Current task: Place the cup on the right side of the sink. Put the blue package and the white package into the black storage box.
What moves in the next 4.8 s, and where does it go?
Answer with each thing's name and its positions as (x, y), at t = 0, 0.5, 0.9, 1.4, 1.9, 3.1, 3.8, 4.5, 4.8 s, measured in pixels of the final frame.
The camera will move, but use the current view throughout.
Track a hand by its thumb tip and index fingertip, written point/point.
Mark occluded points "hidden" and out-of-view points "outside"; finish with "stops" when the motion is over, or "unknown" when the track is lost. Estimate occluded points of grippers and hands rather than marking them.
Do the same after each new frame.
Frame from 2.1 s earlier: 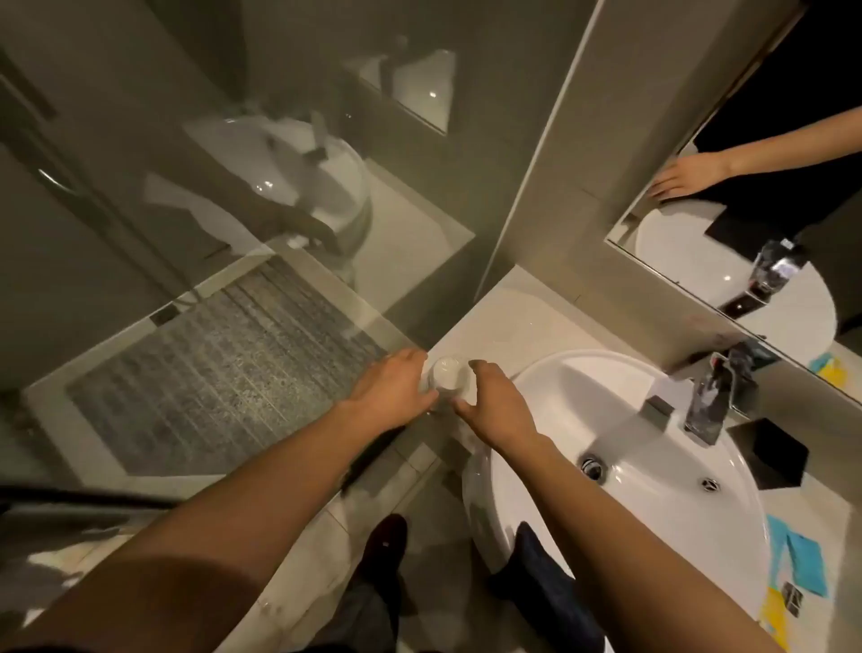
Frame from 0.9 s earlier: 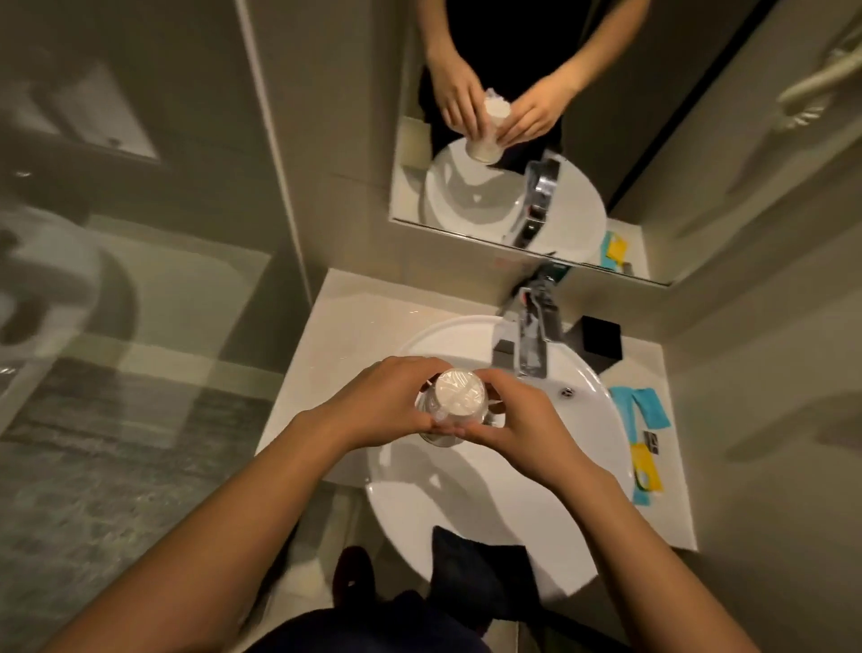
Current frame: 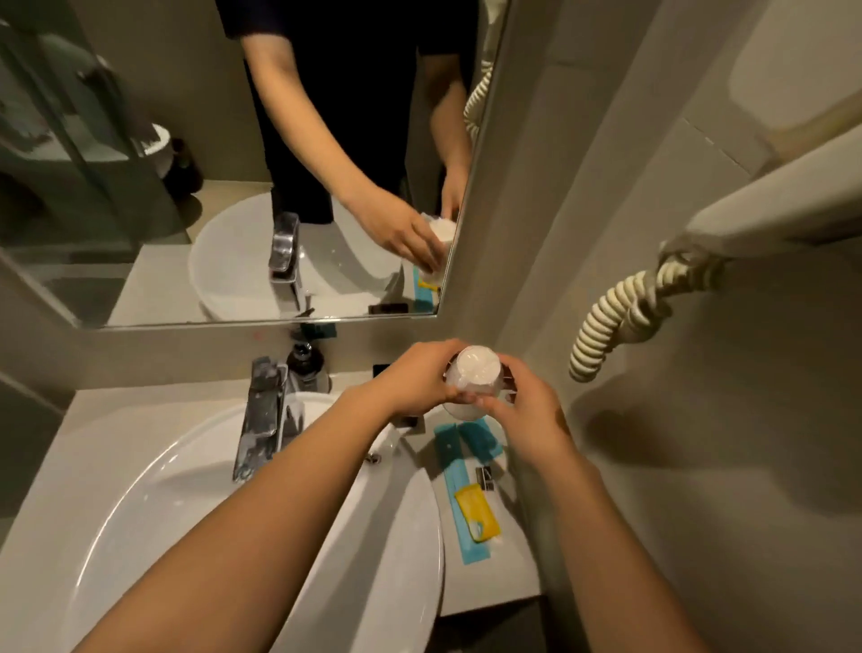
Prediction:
white plastic-wrapped cup: (473, 377) (472, 363) (472, 359) (477, 363) (462, 369) stops
long blue package: (457, 487) (457, 487) (457, 487) (457, 487) (457, 487) (460, 407) (391, 357) stops
left hand: (479, 400)/(476, 355) (481, 380)/(475, 353) (479, 375)/(475, 352) (479, 380)/(467, 361) (429, 389)/(409, 358) (360, 424)/(320, 401) stops
right hand: (474, 397)/(487, 360) (475, 383)/(487, 357) (474, 381)/(484, 358) (475, 382)/(489, 364) (464, 435)/(473, 428) (457, 389)/(463, 402) (391, 346)/(394, 351) (395, 351)/(401, 342) (449, 385)/(453, 381)

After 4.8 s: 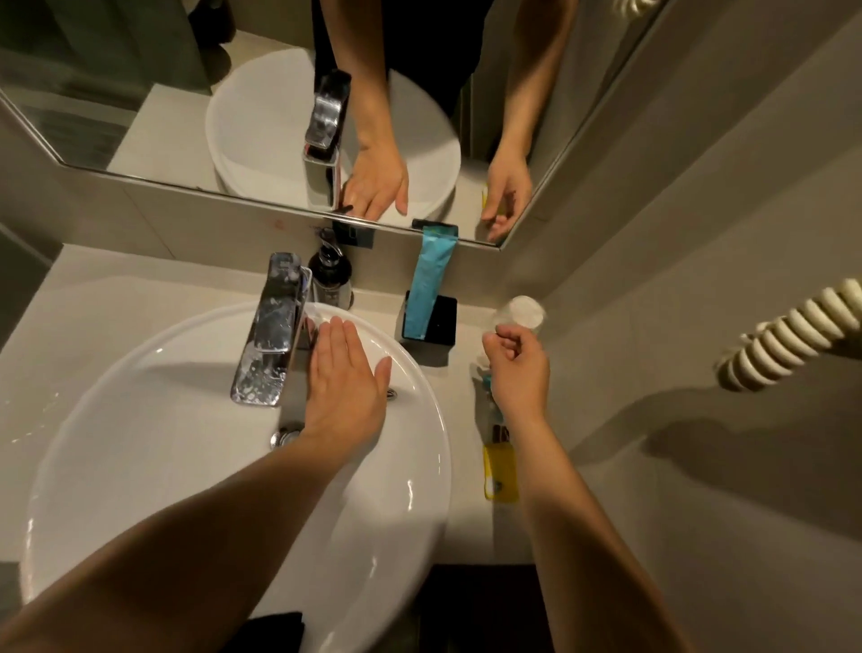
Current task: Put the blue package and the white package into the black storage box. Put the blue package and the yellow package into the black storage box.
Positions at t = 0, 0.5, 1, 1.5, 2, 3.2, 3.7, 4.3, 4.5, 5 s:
long white package with black label: (500, 434) (499, 431) (499, 428) (515, 404) (465, 273) (448, 289) stops
small blue packet: (486, 385) (486, 385) (486, 385) (486, 385) (486, 385) (486, 385) (486, 385) (478, 374) (478, 375) (479, 307)
right hand: (492, 335)/(496, 331) (497, 410)/(513, 411) (490, 417)/(505, 428) (522, 390)/(521, 402) (480, 264)/(476, 278) (457, 286)/(456, 300) (489, 319)/(487, 315) (481, 363)/(501, 362) (488, 368)/(500, 370) (508, 301)/(509, 306)

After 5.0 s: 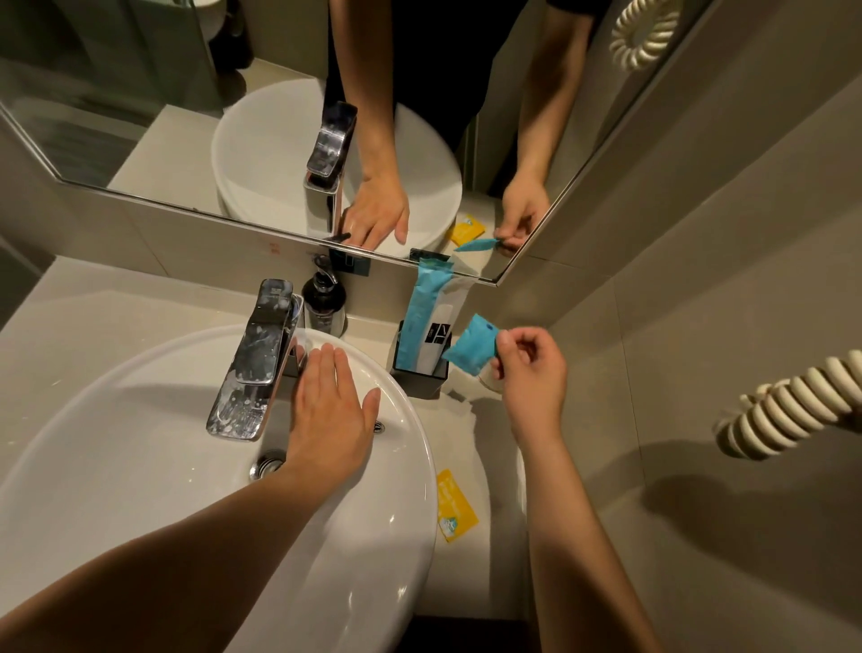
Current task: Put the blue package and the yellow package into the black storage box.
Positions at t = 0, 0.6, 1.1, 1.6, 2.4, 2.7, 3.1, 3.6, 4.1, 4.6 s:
small blue packet: (473, 345) (413, 350) stops
small yellow packet: (454, 506) (454, 506) (454, 506) (454, 506) (444, 503) (460, 469) (453, 345) (422, 357) (418, 365) (413, 366)
right hand: (503, 338)/(503, 343) (431, 337)/(436, 346) (423, 341)/(423, 351) (447, 339)/(440, 348) (446, 480)/(448, 477) (479, 448)/(473, 451) (481, 333)/(475, 334) (441, 344)/(435, 350) (437, 349)/(434, 351) (421, 383)/(419, 385)

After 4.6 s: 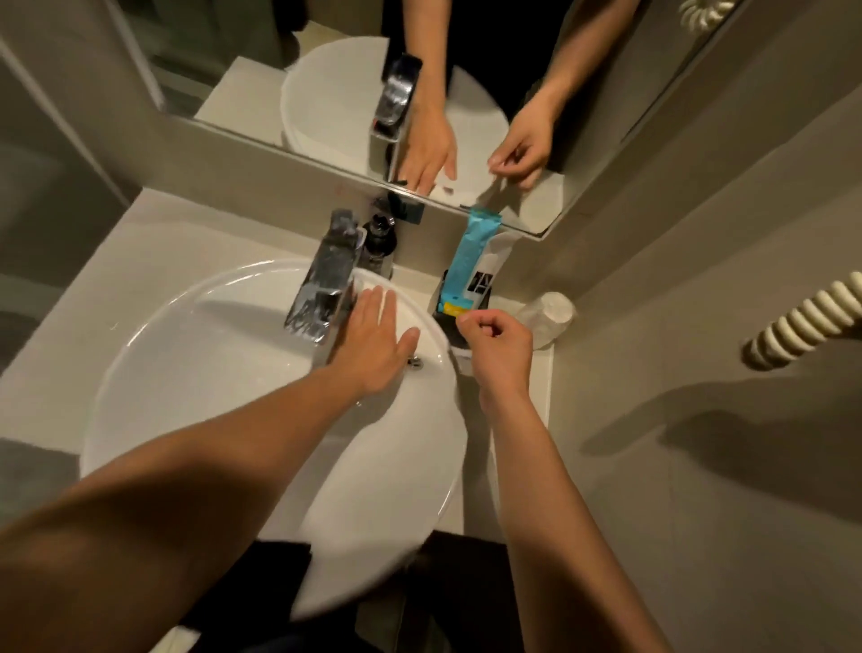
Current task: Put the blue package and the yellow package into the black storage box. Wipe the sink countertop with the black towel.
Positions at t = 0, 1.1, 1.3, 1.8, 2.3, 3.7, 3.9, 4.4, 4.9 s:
black towel: (253, 590) (217, 600) (187, 590) (13, 377) (50, 186) (132, 252) (109, 279) (27, 374) outside
left hand: (413, 330)/(385, 292) (220, 520)/(196, 513) (176, 502)/(141, 511) outside (17, 106)/(23, 118) (158, 271)/(170, 253) (136, 297)/(149, 278) (56, 389)/(81, 363) outside/(24, 427)
right hand: (463, 320)/(462, 322) (260, 559)/(290, 565) (241, 521)/(265, 538) (133, 334)/(125, 350) (141, 152)/(153, 185) (228, 285)/(249, 253) (224, 285)/(247, 252) (219, 294)/(245, 256) (212, 296)/(246, 259)

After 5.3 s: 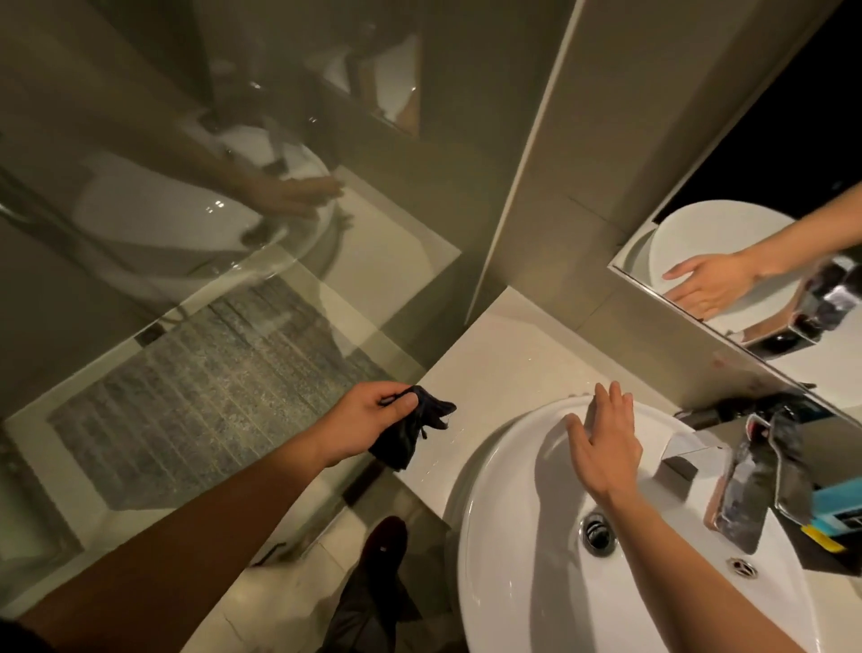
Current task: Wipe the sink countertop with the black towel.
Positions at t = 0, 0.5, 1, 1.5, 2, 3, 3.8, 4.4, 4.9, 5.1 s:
black towel: (409, 423) (571, 311) (569, 347) (531, 359) (477, 399) (430, 485) (611, 370) (579, 371) (517, 381) (490, 397)
left hand: (414, 398)/(426, 400) (582, 300)/(589, 308) (578, 369)/(595, 361) (543, 377)/(555, 364) (491, 420)/(503, 404) (434, 452)/(442, 471) (627, 388)/(627, 390) (588, 395)/(599, 394) (529, 403)/(541, 390) (504, 418)/(516, 400)
right hand: (574, 417)/(597, 387) (574, 410)/(602, 381) (573, 412)/(600, 382) (575, 412)/(601, 382) (574, 413)/(603, 385) (577, 426)/(610, 400) (585, 420)/(620, 399) (584, 419)/(615, 399) (582, 420)/(615, 403) (567, 418)/(606, 408)

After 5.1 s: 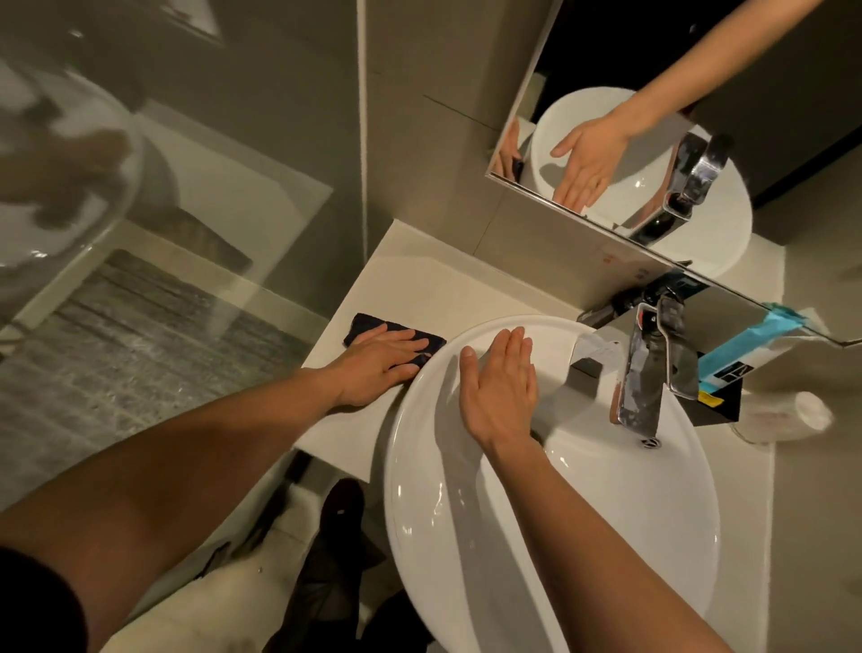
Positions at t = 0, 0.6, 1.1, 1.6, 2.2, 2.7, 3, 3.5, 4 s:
black towel: (396, 346) (342, 442) (362, 608) outside outside outside outside outside outside
left hand: (414, 364)/(424, 342) (367, 451)/(371, 420) (333, 576)/(362, 569) (421, 589)/(495, 555) (588, 634)/(590, 611) outside outside outside/(504, 648) (459, 634)/(465, 577)
right hand: (473, 350)/(511, 329) (398, 446)/(432, 405) (451, 555)/(440, 513) outside outside outside outside outside outside

